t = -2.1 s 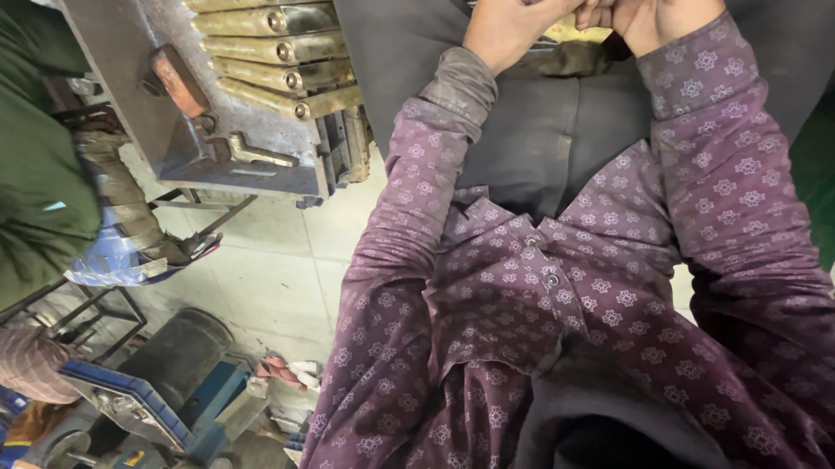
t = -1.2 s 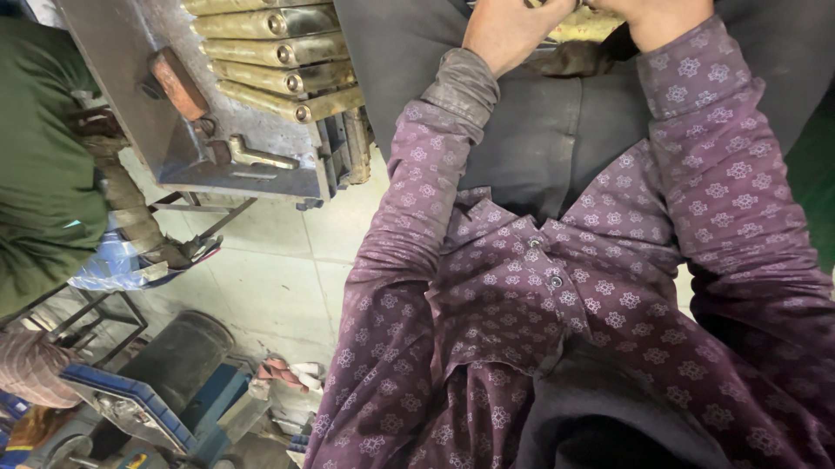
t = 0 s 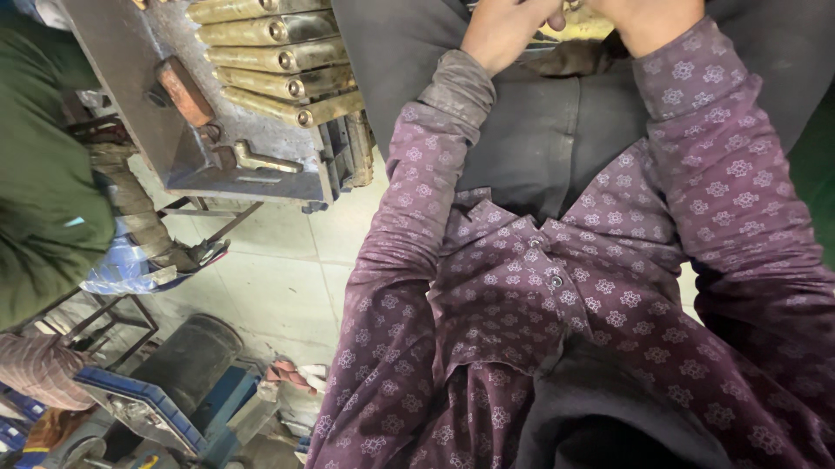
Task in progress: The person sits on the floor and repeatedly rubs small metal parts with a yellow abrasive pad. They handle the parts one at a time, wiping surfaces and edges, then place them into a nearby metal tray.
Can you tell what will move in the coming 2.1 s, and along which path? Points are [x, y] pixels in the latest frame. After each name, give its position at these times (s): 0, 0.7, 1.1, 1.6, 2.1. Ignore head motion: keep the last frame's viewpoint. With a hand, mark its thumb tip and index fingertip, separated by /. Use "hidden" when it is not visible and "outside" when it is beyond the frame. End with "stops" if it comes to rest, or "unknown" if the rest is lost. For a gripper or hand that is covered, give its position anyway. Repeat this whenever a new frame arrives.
small brass part: [570, 5] [572, 4] [572, 4] outside outside
left hand: [555, 2]/[558, 20] outside unknown
right hand: [588, 6]/[589, 6] [596, 9]/[592, 11] [589, 5]/[587, 5] outside outside

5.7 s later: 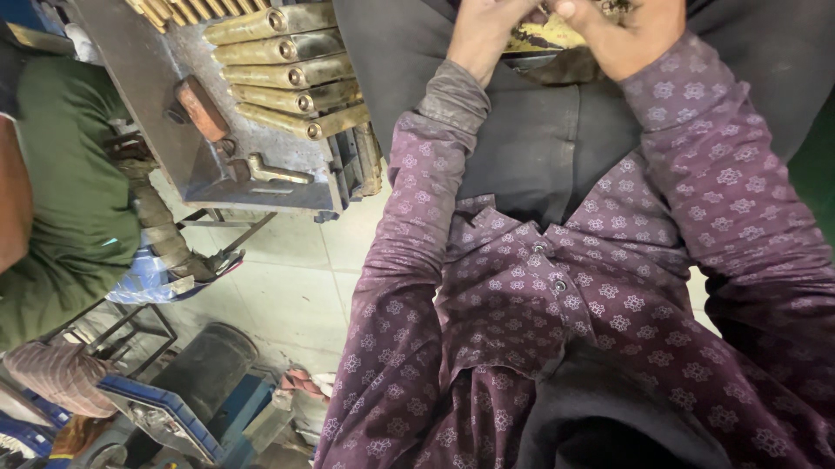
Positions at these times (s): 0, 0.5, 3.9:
small brass part: [543, 10] [556, 29] [515, 13]
left hand: outside/[543, 1] [557, 16]/[564, 21] unknown
right hand: [568, 9]/[568, 4] [565, 26]/[572, 27] [524, 72]/[526, 41]

